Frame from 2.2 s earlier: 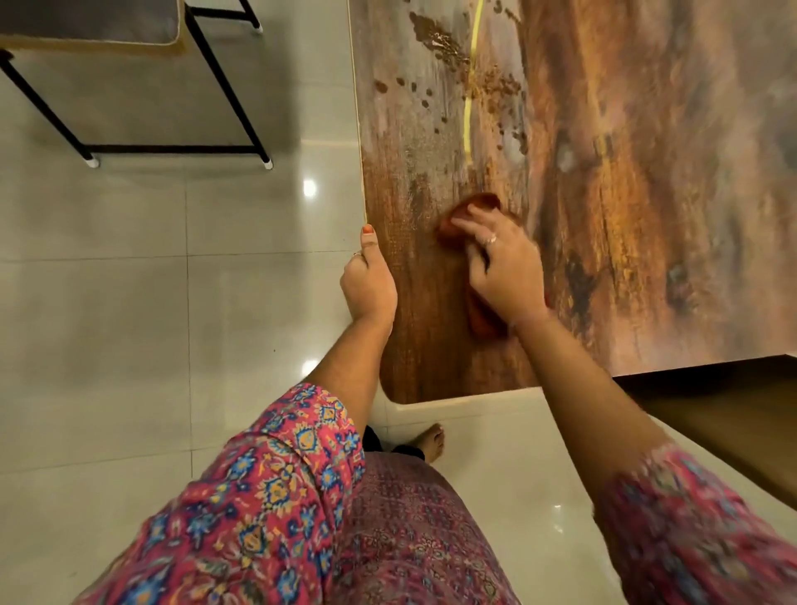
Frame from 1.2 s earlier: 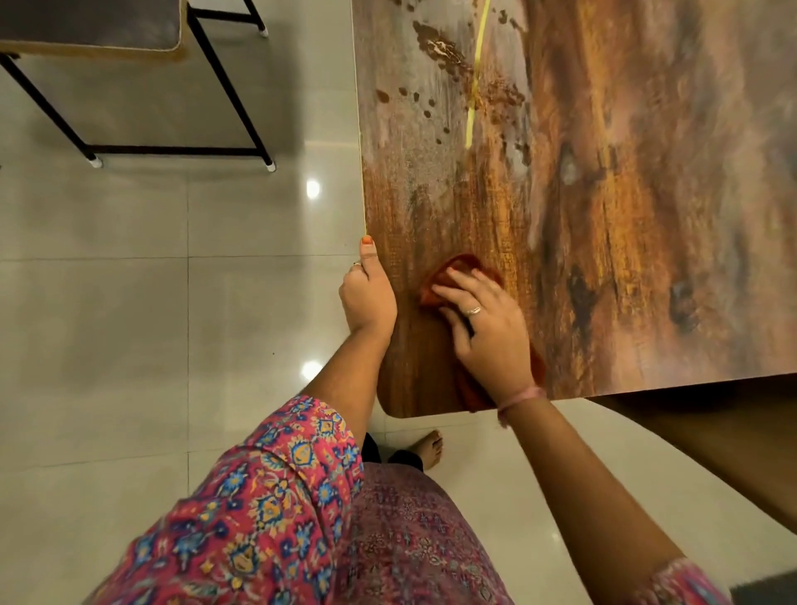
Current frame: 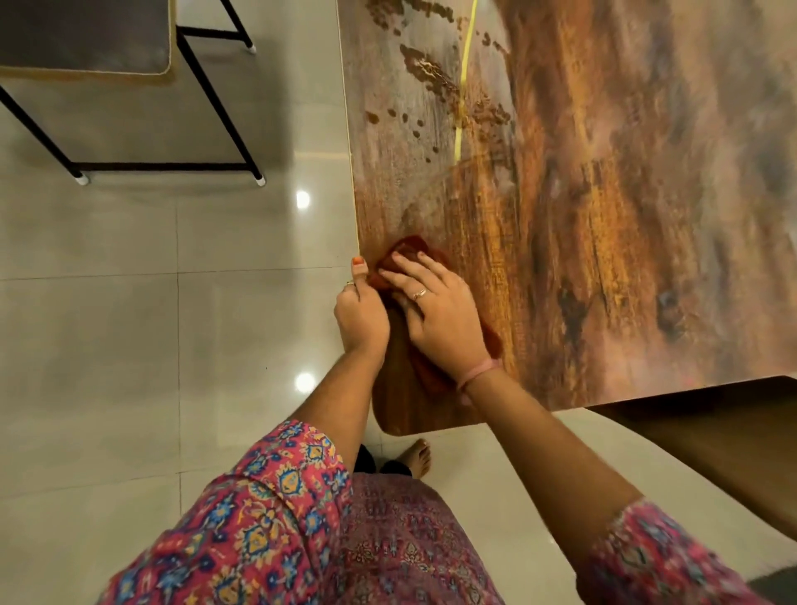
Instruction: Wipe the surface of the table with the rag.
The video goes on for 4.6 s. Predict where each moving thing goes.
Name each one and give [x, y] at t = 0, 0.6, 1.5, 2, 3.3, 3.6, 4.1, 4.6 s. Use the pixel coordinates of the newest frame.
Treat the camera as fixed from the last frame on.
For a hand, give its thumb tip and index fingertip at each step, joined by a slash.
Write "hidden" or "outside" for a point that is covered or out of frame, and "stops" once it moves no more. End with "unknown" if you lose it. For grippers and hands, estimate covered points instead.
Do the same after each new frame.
dark red cloth rag: [432, 309] [476, 279] [465, 152] [458, 198] [402, 250] [389, 120] [406, 268] [430, 52]
left hand: [353, 256]/[379, 282] [352, 257]/[379, 292] [355, 252]/[380, 296] [357, 247]/[382, 264] [342, 251]/[378, 252] [342, 251]/[379, 254] [333, 200]/[377, 209] [348, 163]/[377, 176]
right hand: [398, 300]/[382, 277] [472, 258]/[465, 230] [473, 118]/[458, 96] [461, 168]/[447, 145] [366, 248]/[349, 220] [348, 115]/[337, 82] [365, 271]/[362, 228] [400, 21]/outside

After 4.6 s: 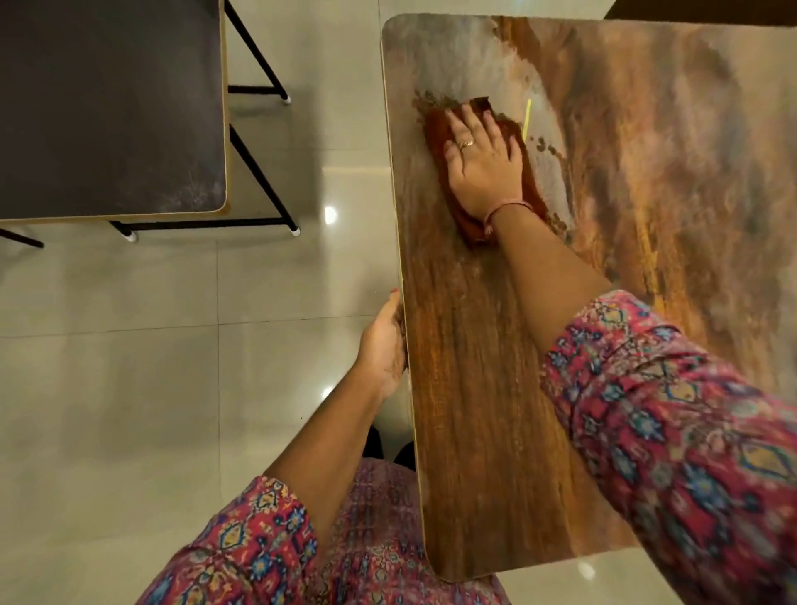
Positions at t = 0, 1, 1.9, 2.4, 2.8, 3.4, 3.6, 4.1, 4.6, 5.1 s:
dark red cloth rag: [482, 170] [563, 170] [487, 210] [444, 244] [441, 54] [461, 138] [489, 55] [436, 210] [418, 45] [444, 240]
left hand: [399, 291]/[427, 299] [394, 245]/[403, 275] [393, 244]/[408, 265] [365, 192]/[404, 211] [386, 176]/[418, 189] [394, 154]/[422, 161] [394, 159]/[415, 155] [391, 150]/[424, 166] [388, 153]/[416, 155] [388, 49]/[385, 30]
right hand: [453, 145]/[453, 115] [537, 140]/[543, 111] [453, 181]/[455, 150] [404, 235]/[402, 195] [410, 20]/outside [429, 113]/[434, 83] [462, 19]/outside [398, 206]/[404, 166] [385, 6]/outside [408, 232]/[420, 196]

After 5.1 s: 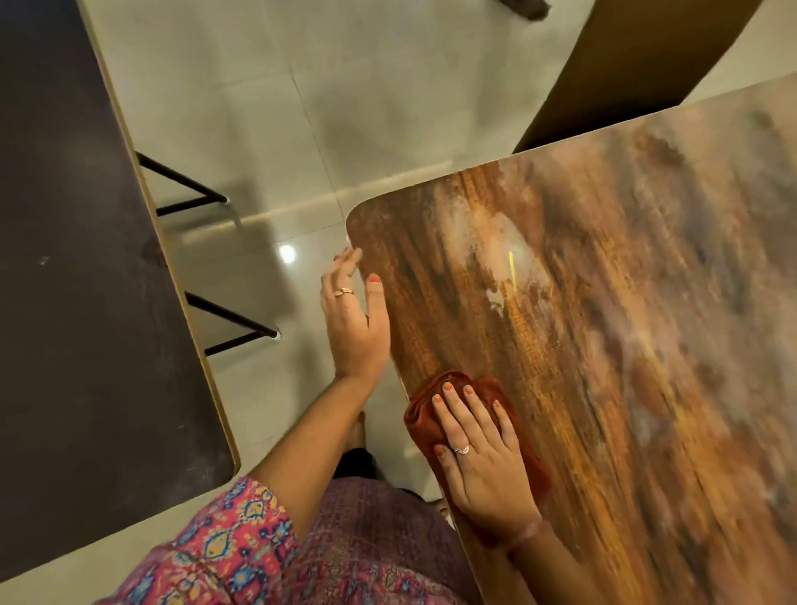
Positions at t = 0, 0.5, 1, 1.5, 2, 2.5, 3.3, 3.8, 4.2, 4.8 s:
dark red cloth rag: [478, 449] [531, 241] [505, 377] [477, 212] [509, 235] [466, 241] [583, 204] [584, 266] [549, 369] [553, 452]
left hand: [369, 274]/[358, 249] [443, 303]/[424, 264] [440, 302]/[421, 263] [437, 301]/[420, 262] [444, 302]/[423, 264] stops
right hand: [438, 444]/[437, 397] [507, 209]/[512, 179] [471, 362]/[466, 320] [447, 191]/[448, 156] [477, 215]/[476, 177] [429, 231]/[426, 193] [571, 175]/[588, 149] [571, 238]/[582, 209] [523, 373]/[506, 335] [526, 455]/[512, 413]

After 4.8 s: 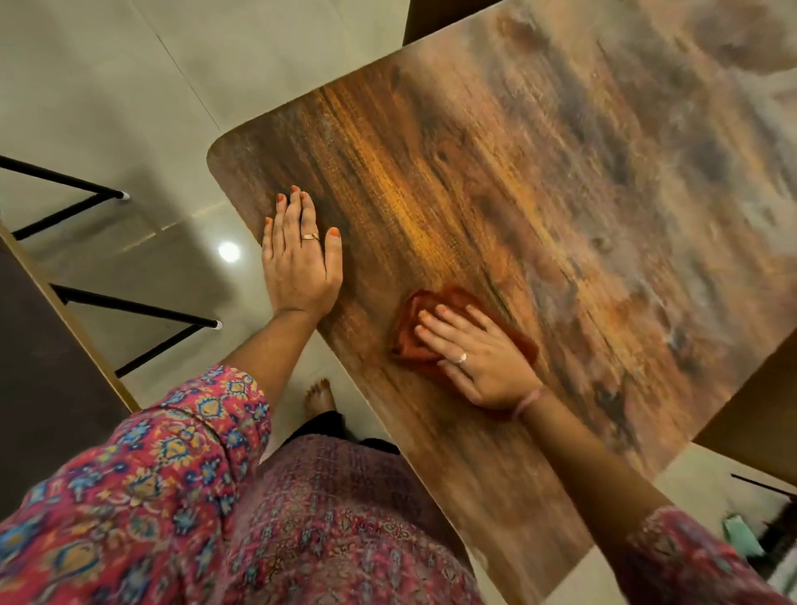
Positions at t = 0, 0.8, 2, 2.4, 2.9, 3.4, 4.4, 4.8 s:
dark red cloth rag: [463, 346] [570, 334] [520, 467] [631, 426] [540, 557] [443, 443] [399, 399] [266, 209]
left hand: [329, 228]/[300, 192] [395, 326]/[372, 285] [420, 379]/[394, 341] [428, 391]/[403, 351] [412, 439]/[390, 400] [368, 435]/[401, 418] [293, 337]/[327, 321] [208, 223]/[250, 213]
right hand: [440, 356]/[421, 321] [562, 315]/[588, 294] [491, 469]/[491, 423] [614, 409]/[622, 372] [518, 549]/[519, 500] [419, 435]/[435, 390] [366, 394]/[378, 347] [227, 198]/[237, 152]

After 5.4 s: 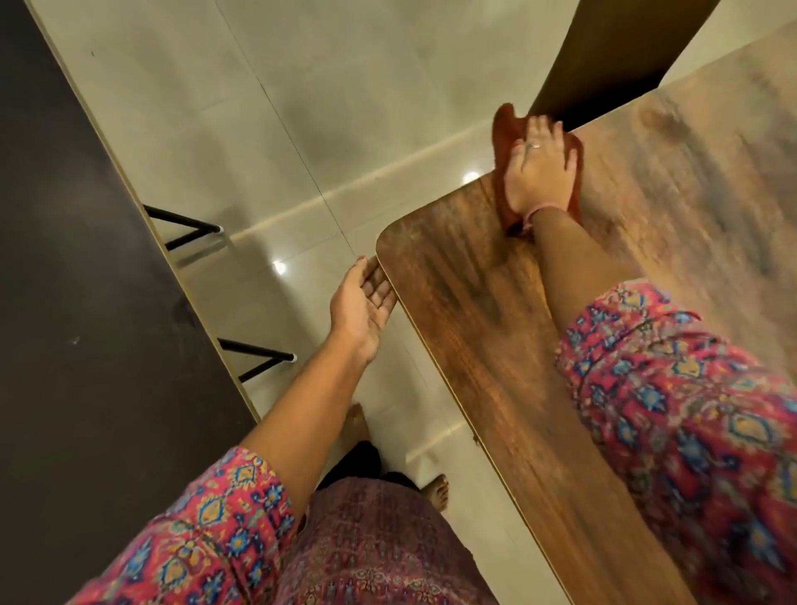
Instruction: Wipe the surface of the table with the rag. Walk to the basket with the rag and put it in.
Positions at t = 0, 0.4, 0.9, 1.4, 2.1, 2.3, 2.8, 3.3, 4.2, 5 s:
dark red cloth rag: [537, 170] [524, 178] [467, 312] [582, 535] [770, 588] outside outside outside outside outside
left hand: [365, 261]/[383, 257] [381, 270]/[406, 271] [433, 360]/[459, 356] [530, 533]/[546, 516] outside outside outside outside outside outside
right hand: [521, 141]/[536, 117] [511, 149]/[544, 127] [440, 303]/[445, 260] [553, 536]/[554, 485] [759, 569]/[782, 535] outside outside/[781, 596] outside outside outside

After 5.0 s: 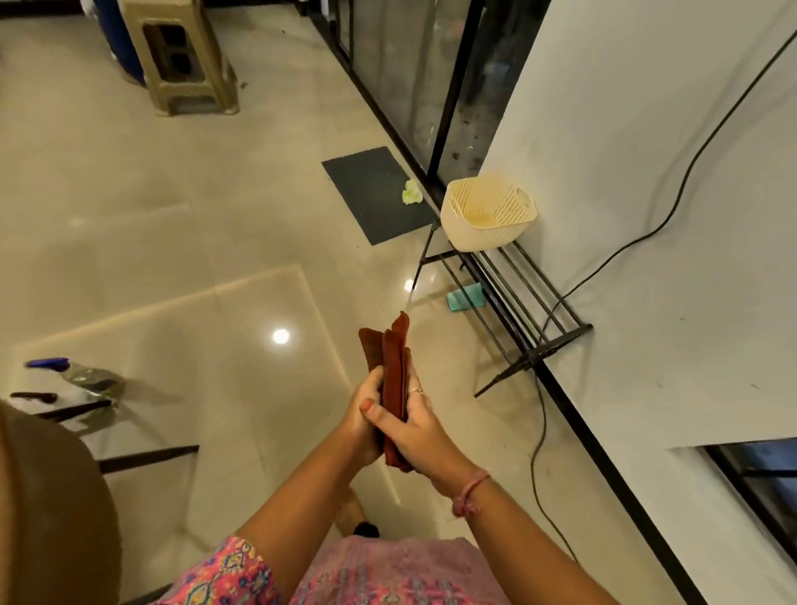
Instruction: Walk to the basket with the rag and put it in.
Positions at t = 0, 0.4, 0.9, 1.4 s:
dark red cloth rag: [391, 389] [401, 333] [470, 251] [498, 198]
left hand: [395, 374]/[413, 383] [400, 318]/[420, 324] [437, 237]/[449, 237] [477, 198]/[465, 178]
right hand: [362, 401]/[388, 352] [404, 329]/[394, 326] [505, 235]/[493, 241] [522, 191]/[522, 185]

